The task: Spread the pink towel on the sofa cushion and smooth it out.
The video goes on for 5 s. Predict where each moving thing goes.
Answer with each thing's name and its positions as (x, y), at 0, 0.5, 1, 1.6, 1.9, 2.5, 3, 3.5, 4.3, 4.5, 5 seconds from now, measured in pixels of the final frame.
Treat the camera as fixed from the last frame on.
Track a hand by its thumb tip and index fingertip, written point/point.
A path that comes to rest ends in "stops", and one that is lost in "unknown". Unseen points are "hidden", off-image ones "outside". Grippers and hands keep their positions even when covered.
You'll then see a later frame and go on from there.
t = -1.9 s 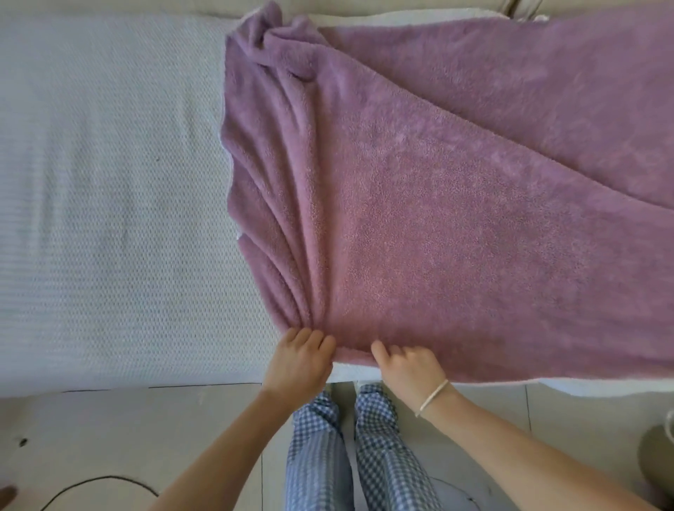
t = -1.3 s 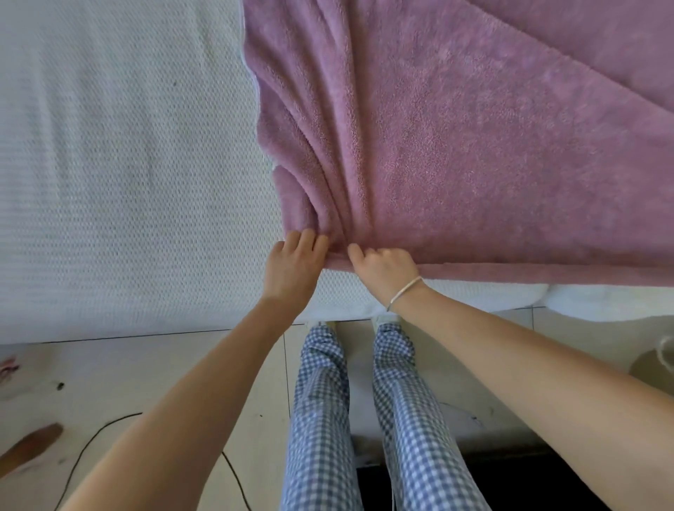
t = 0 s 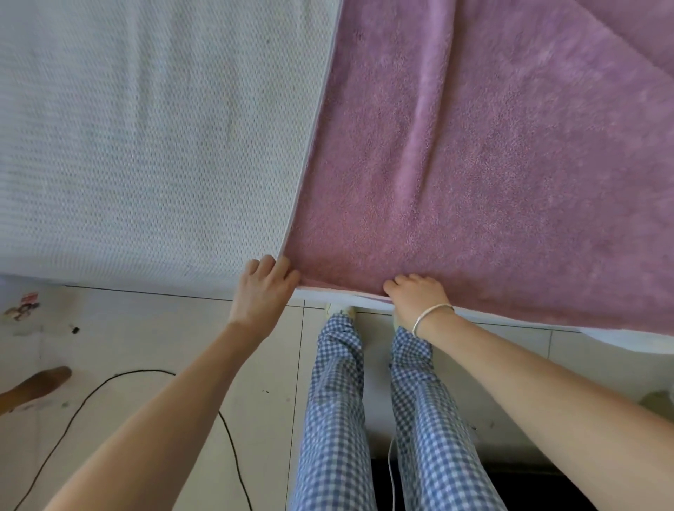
pink towel: (495, 153) (479, 158) (476, 141) (443, 96) (458, 83) (455, 77) (480, 89) (472, 44) (464, 27) (465, 17) (455, 29)
left hand: (259, 306)/(279, 296) (267, 306)/(285, 288) (293, 218)/(287, 209) (275, 183)/(272, 198) (289, 162)/(284, 176) (289, 95)/(287, 113) outside/(319, 7) outside outside outside outside
right hand: (399, 295)/(387, 280) (392, 299)/(383, 281) (348, 227)/(347, 230) (303, 134)/(288, 127) (305, 112)/(300, 103) (304, 54)/(315, 71) outside outside outside outside outside

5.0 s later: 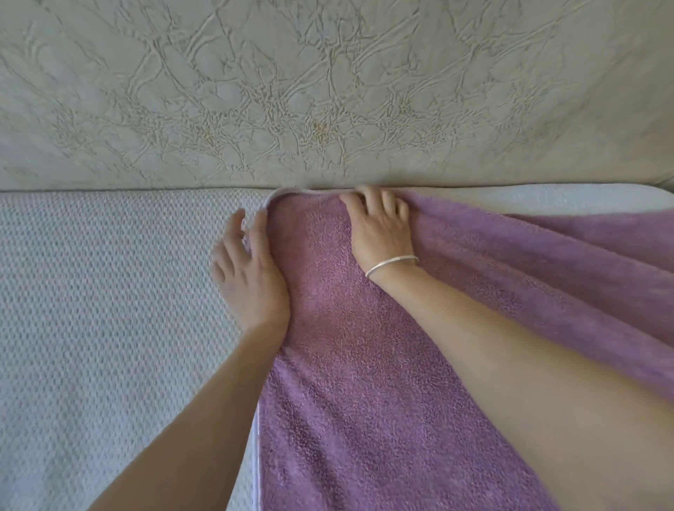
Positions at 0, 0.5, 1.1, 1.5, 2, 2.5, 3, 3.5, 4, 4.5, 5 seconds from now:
pink towel: (453, 353) (455, 359) (515, 509) (492, 491) (502, 458) (516, 432) (532, 417) (523, 408) (573, 389) stops
left hand: (258, 247)/(256, 213) (274, 238)/(249, 204) (266, 428)/(246, 377) (234, 483)/(227, 480) outside outside outside outside outside outside outside
right hand: (359, 209)/(346, 188) (360, 213)/(344, 181) (310, 508)/(308, 454) (310, 479)/(309, 454) outside outside outside outside outside outside outside

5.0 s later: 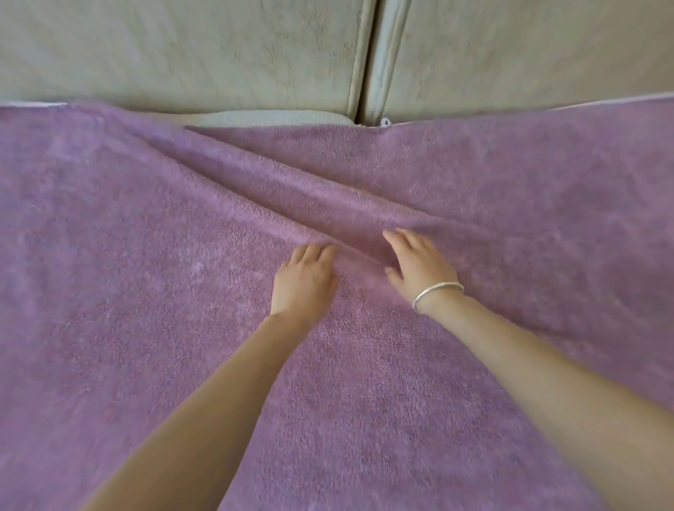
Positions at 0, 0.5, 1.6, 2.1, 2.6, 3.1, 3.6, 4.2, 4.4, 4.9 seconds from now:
pink towel: (353, 306) (346, 267) (334, 217) (342, 219) (350, 253) (350, 253) (484, 252) (488, 234) (478, 234) (493, 204)
left hand: (327, 264)/(330, 245) (328, 164)/(310, 131) (314, 111)/(311, 113) (319, 118)/(314, 120) (322, 191)/(323, 167) (426, 175)/(425, 156) (501, 175)/(490, 149) (473, 116)/(462, 115) (474, 113)/(465, 112) (493, 103)/(487, 100)
right hand: (386, 263)/(384, 227) (373, 168)/(363, 137) (369, 107)/(364, 102) (367, 118)/(362, 106) (376, 193)/(371, 160) (508, 182)/(504, 148) (526, 185)/(518, 151) (542, 117)/(526, 111) (542, 114)/(525, 109) (562, 90)/(550, 82)

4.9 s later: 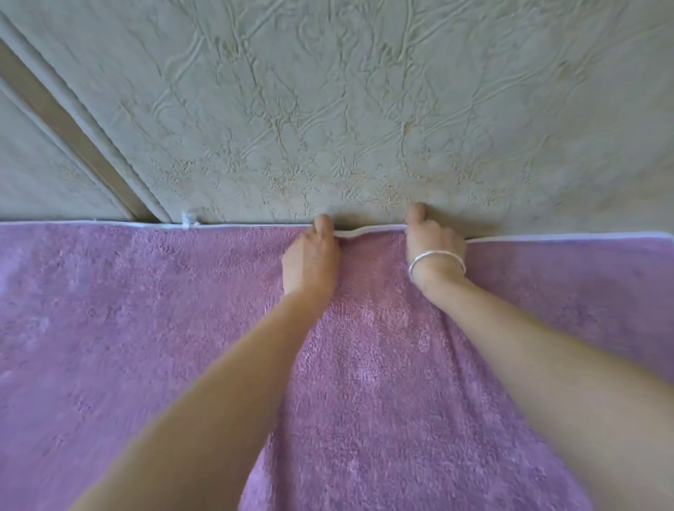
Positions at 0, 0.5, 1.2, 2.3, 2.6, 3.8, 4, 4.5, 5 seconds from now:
pink towel: (342, 363) (359, 356) (438, 366) (483, 377) (490, 396) (510, 419) (525, 433) (615, 487) outside
left hand: (322, 234)/(321, 227) (345, 252)/(341, 261) (467, 242)/(463, 235) (526, 237)/(496, 238) (590, 291)/(559, 252) (658, 354)/(659, 339) outside outside outside
right hand: (427, 222)/(420, 206) (420, 230)/(416, 230) (552, 239)/(532, 231) (558, 243)/(554, 232) (598, 256)/(591, 242) outside outside outside outside

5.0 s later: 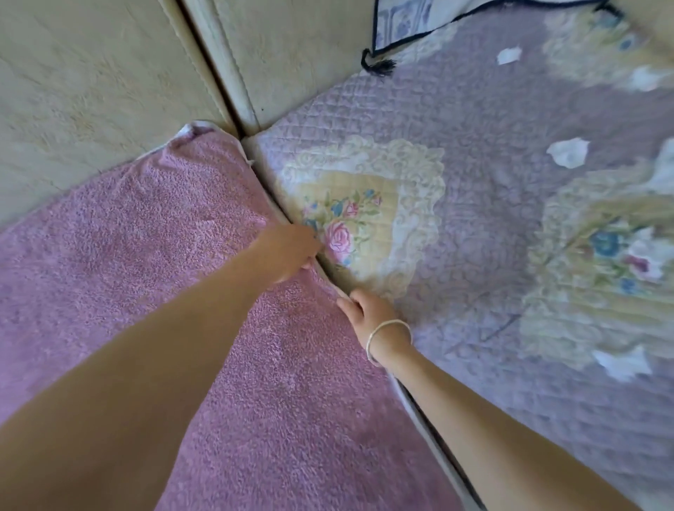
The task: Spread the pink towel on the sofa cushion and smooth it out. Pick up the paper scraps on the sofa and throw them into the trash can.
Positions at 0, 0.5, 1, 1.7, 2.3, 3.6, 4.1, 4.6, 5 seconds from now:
pink towel: (226, 348) (192, 354) (199, 375) hidden hidden hidden hidden hidden hidden
left hand: (304, 254)/(307, 248) (329, 304)/(330, 279) (335, 322)/(337, 276) unknown
right hand: (337, 295)/(356, 314) (351, 375)/(368, 386) (368, 375)/(382, 352) unknown

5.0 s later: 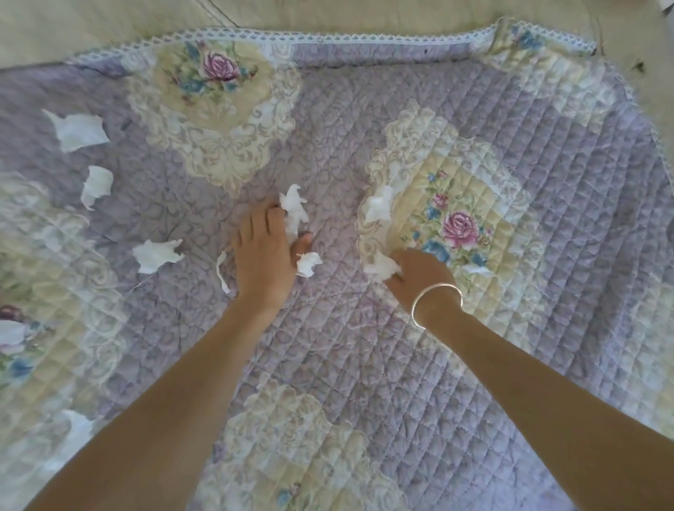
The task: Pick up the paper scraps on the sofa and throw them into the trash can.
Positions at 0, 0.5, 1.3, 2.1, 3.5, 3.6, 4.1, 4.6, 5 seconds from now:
wide white paper scrap: (286, 224) (240, 236) (276, 287) (434, 376) outside outside hidden hidden hidden
small white paper scrap: (378, 204) (357, 206) hidden hidden hidden hidden hidden hidden hidden
jagged white paper scrap: (294, 202) (294, 202) (288, 191) (501, 365) hidden hidden hidden hidden hidden
left hand: (302, 234)/(274, 215) (244, 236)/(240, 218) (280, 296)/(265, 285) (447, 371)/(419, 368) outside outside outside (236, 437)/(206, 391) (90, 437)/(69, 402)
right hand: (388, 265)/(388, 259) (361, 216)/(365, 175) (298, 202)/(295, 175) (496, 364)/(501, 341) outside outside outside (267, 401)/(308, 315) (73, 374)/(99, 305)

